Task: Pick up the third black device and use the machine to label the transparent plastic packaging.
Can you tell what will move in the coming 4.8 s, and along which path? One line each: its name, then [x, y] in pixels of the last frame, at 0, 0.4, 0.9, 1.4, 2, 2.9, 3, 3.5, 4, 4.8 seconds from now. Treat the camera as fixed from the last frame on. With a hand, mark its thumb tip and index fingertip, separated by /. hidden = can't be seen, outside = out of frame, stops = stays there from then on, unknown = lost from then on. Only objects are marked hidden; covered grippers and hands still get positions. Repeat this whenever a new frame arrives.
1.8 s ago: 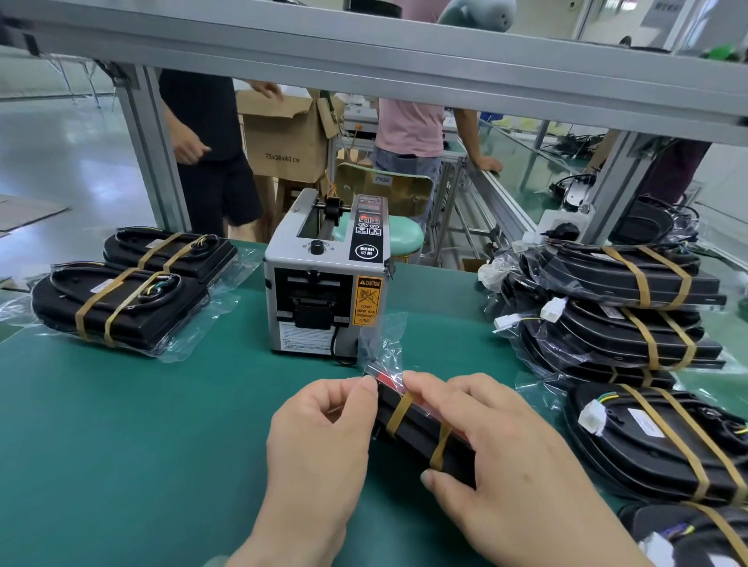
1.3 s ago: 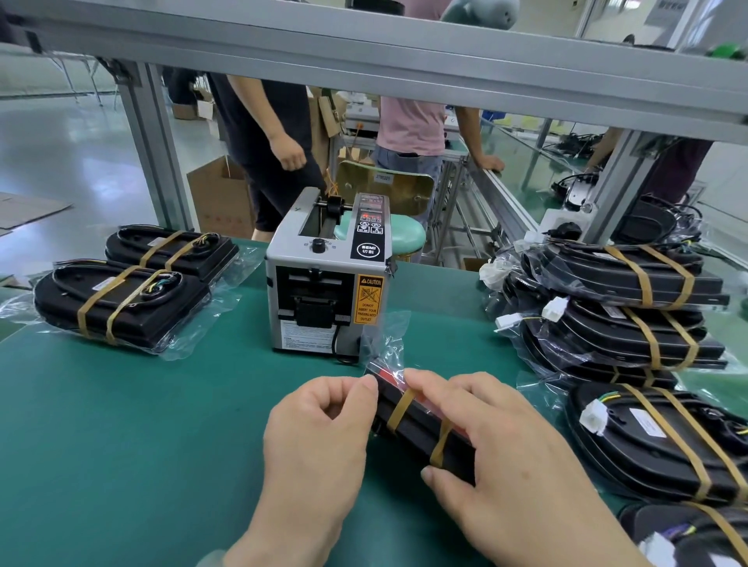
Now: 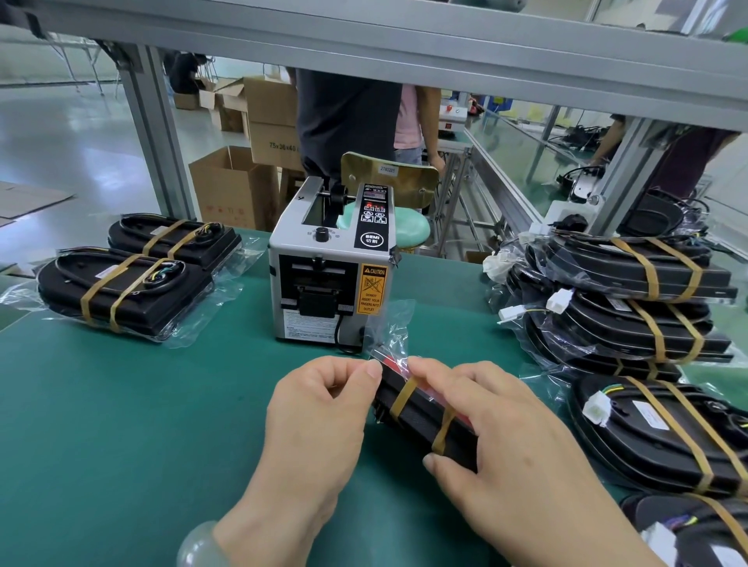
black device with red lens, plastic wrap and rubber bands: [428, 417] [427, 417] [428, 415] [442, 405] [450, 405] [445, 383] [445, 384] [446, 381] stops
left hand: [371, 355]/[386, 363] [374, 358]/[380, 384] [376, 354]/[391, 342] [403, 356]/[415, 347] [368, 338]/[393, 331] [318, 288]/[322, 289] [320, 284]/[324, 287] [314, 281]/[318, 288] [303, 287]/[308, 296] [323, 285]/[327, 293]
right hand: [415, 467]/[407, 353] [415, 469]/[407, 353] [416, 468]/[404, 352] [429, 461]/[425, 348] [504, 364]/[485, 378] [453, 452]/[449, 339] [457, 454]/[447, 343] [456, 455]/[445, 353] [456, 450]/[452, 339] [457, 448]/[457, 335]

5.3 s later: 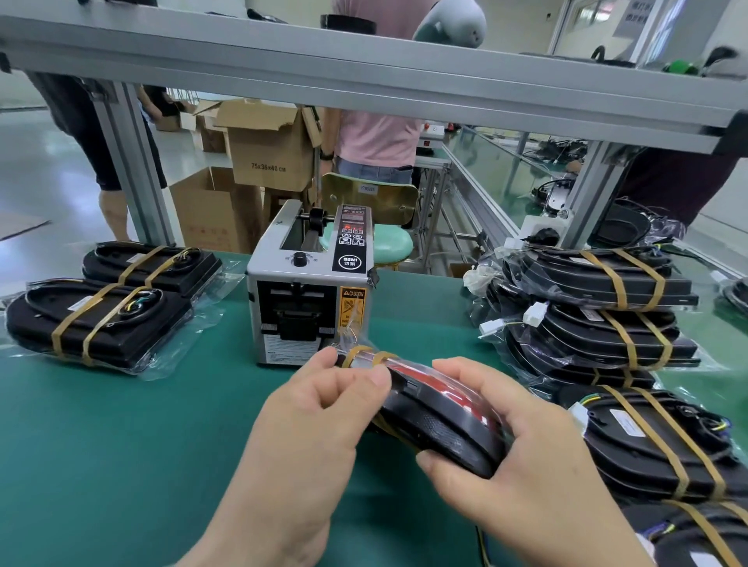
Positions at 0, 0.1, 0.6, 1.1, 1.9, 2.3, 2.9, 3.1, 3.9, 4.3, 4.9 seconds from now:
black device with red lens, plastic wrap and rubber bands: [427, 407] [427, 407] [427, 410] [426, 411] [424, 413] [428, 412] [435, 414] [419, 395] [406, 396] [446, 382] [440, 386]
left hand: [379, 371]/[401, 373] [389, 368]/[405, 381] [388, 368]/[408, 386] [392, 374]/[397, 403] [416, 385]/[359, 328] [427, 401]/[416, 307] [410, 445]/[414, 355] [389, 430]/[396, 329] [401, 311]/[392, 315] [297, 316]/[296, 321] [302, 308]/[307, 310]
right hand: [425, 479]/[415, 371] [425, 477]/[415, 372] [421, 477]/[409, 379] [416, 478]/[408, 375] [422, 473]/[405, 390] [417, 478]/[408, 364] [511, 379]/[491, 362] [446, 456]/[454, 353] [426, 438]/[426, 344] [442, 422]/[455, 347] [439, 428]/[450, 351]

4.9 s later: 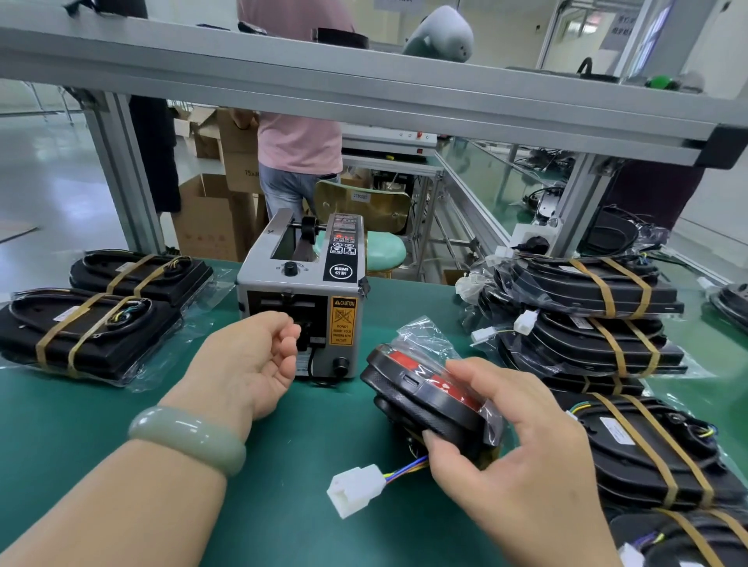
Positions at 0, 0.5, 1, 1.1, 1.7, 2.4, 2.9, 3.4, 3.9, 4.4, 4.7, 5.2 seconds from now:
black device with red lens, plastic wrap and rubber bands: [429, 397] [429, 397] [429, 399] [429, 399] [425, 404] [425, 405] [422, 405] [421, 407] [418, 408] [403, 419] [425, 412] [411, 455]
left hand: [293, 318]/[297, 320] [286, 309]/[287, 316] [284, 313]/[286, 322] [296, 314]/[295, 324] [385, 367]/[395, 384] [390, 370]/[404, 390] [387, 365]/[402, 386] [393, 377]/[396, 387] [403, 382]/[391, 335] [337, 351]/[374, 361] [357, 371]/[371, 376] [404, 393]/[395, 408]
right hand: [428, 440]/[439, 362] [429, 437]/[438, 362] [426, 437]/[440, 362] [428, 438]/[439, 358] [426, 442]/[423, 368] [421, 440]/[426, 368] [418, 439]/[423, 368] [417, 440]/[421, 368] [408, 442]/[412, 373] [409, 481]/[408, 390] [417, 478]/[438, 390] [402, 479]/[425, 386]

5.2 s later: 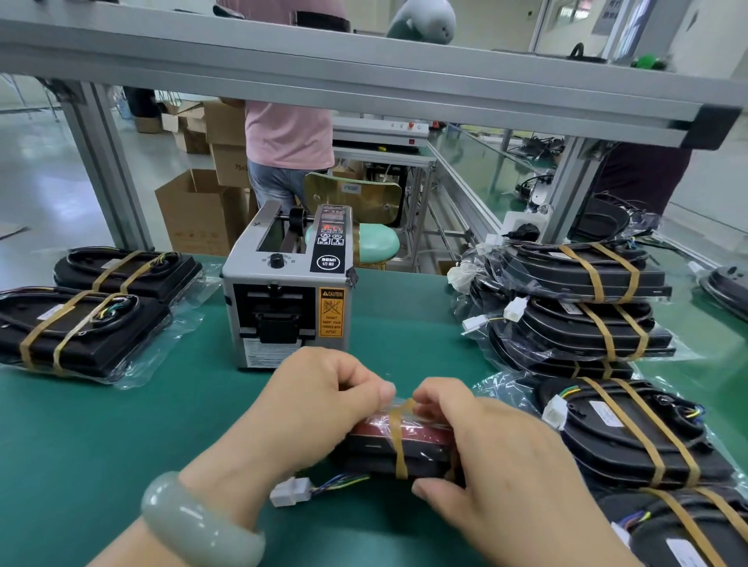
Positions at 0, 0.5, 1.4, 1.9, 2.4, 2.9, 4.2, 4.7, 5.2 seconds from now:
black device with red lens, plastic wrap and rubber bands: [400, 443] [384, 438] [379, 437] [378, 429] [380, 426] [378, 428] [386, 425] [413, 405] [400, 434]
left hand: [393, 383]/[384, 397] [339, 323]/[350, 325] [273, 302]/[272, 310] [290, 329]/[293, 347] [353, 410]/[359, 413] [356, 411]/[373, 418] [388, 398]/[362, 354] [378, 384]/[352, 365] [336, 372]/[343, 373]
right hand: [391, 467]/[412, 374] [416, 513]/[363, 424] [414, 509]/[365, 418] [408, 496]/[370, 409] [399, 497]/[370, 407] [397, 481]/[368, 401] [397, 475]/[383, 400] [445, 457]/[471, 366] [461, 371]/[451, 408]

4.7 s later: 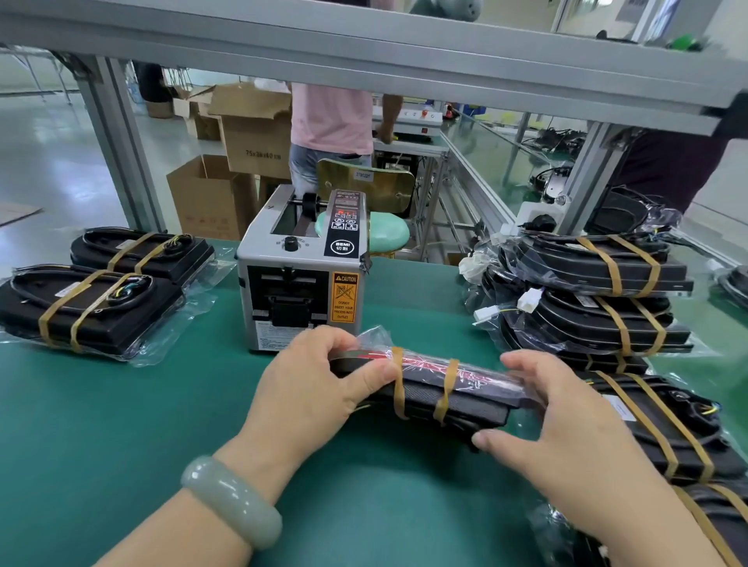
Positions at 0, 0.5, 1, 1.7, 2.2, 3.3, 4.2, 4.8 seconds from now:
black device with red lens, plastic wrap and rubber bands: [425, 390] [413, 418] [398, 395] [407, 390] [404, 391] [417, 392] stops
left hand: [392, 367]/[364, 350] [349, 355]/[355, 357] [310, 306]/[340, 331] [286, 287]/[288, 298] [278, 294]/[283, 300] [394, 366]/[417, 387] [412, 364]/[415, 386] [435, 348]/[397, 331]
right hand: [456, 443]/[485, 354] [478, 357]/[466, 393] [402, 460]/[408, 361] [411, 450]/[423, 349] [407, 454]/[421, 346] [397, 446]/[412, 351] [393, 447]/[413, 353] [403, 438]/[417, 347]

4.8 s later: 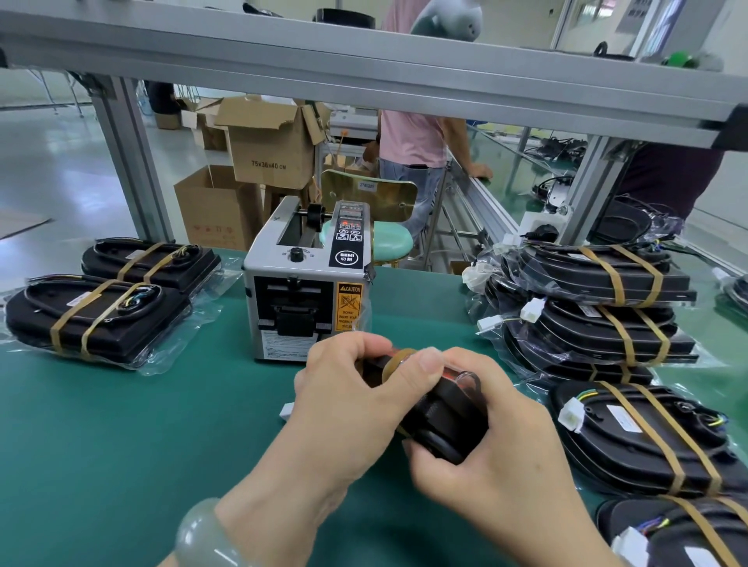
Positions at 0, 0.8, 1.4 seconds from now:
black device with red lens, plastic wrap and rubber bands: [423, 401] [450, 393] [454, 389]
left hand: [438, 358]/[400, 341] [321, 290]/[318, 301] [335, 306]/[349, 305]
right hand: [407, 447]/[420, 357] [467, 420]/[488, 352] [581, 422]/[478, 347]

